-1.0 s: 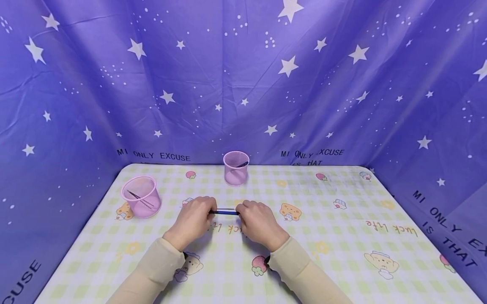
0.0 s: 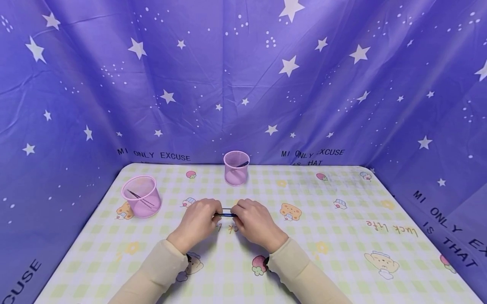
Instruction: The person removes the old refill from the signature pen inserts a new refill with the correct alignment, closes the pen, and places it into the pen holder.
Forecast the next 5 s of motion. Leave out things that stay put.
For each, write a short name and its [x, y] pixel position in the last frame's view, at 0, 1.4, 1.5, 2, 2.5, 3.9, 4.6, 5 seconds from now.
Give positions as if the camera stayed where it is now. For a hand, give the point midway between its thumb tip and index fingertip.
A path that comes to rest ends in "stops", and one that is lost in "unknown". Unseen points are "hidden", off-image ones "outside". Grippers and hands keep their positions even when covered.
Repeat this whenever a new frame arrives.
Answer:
dark blue and black pen: [228, 215] [229, 217] [229, 217] [230, 215] [232, 215] [237, 207] [241, 203] [245, 201]
left hand: [225, 217] [228, 219] [228, 219] [229, 218] [227, 215] [224, 211] [226, 203] [230, 197]
right hand: [239, 217] [238, 218] [238, 218] [240, 217] [240, 216] [244, 209] [248, 205] [251, 202]

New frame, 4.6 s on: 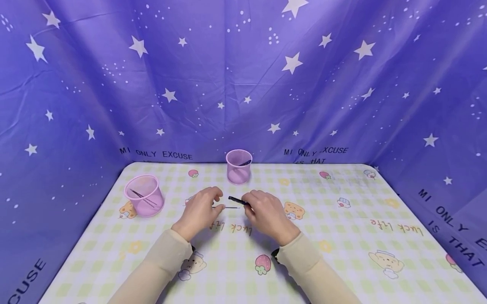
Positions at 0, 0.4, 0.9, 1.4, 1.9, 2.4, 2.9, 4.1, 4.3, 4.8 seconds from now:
dark blue and black pen: [244, 203] [247, 200] [252, 196] [253, 195] [254, 194] [256, 192] [256, 192] stops
left hand: [229, 202] [233, 196] [236, 190] [237, 184] [236, 179] [236, 174] [236, 169] [240, 167] [242, 166] [244, 165]
right hand: [251, 204] [254, 201] [258, 197] [259, 196] [260, 195] [261, 194] stops

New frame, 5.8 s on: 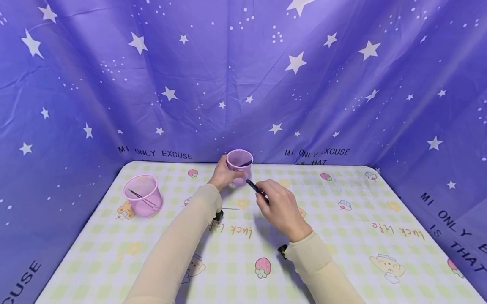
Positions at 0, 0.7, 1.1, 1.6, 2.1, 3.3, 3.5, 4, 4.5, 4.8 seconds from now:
dark blue and black pen: [258, 190] [259, 188] [260, 186] [260, 179] [259, 173] [255, 166] [255, 165] [253, 163] [251, 161] [249, 162]
right hand: [264, 192] [264, 190] [266, 187] [266, 182] [264, 176] [263, 166] [263, 165] [263, 161] [260, 158] [258, 159]

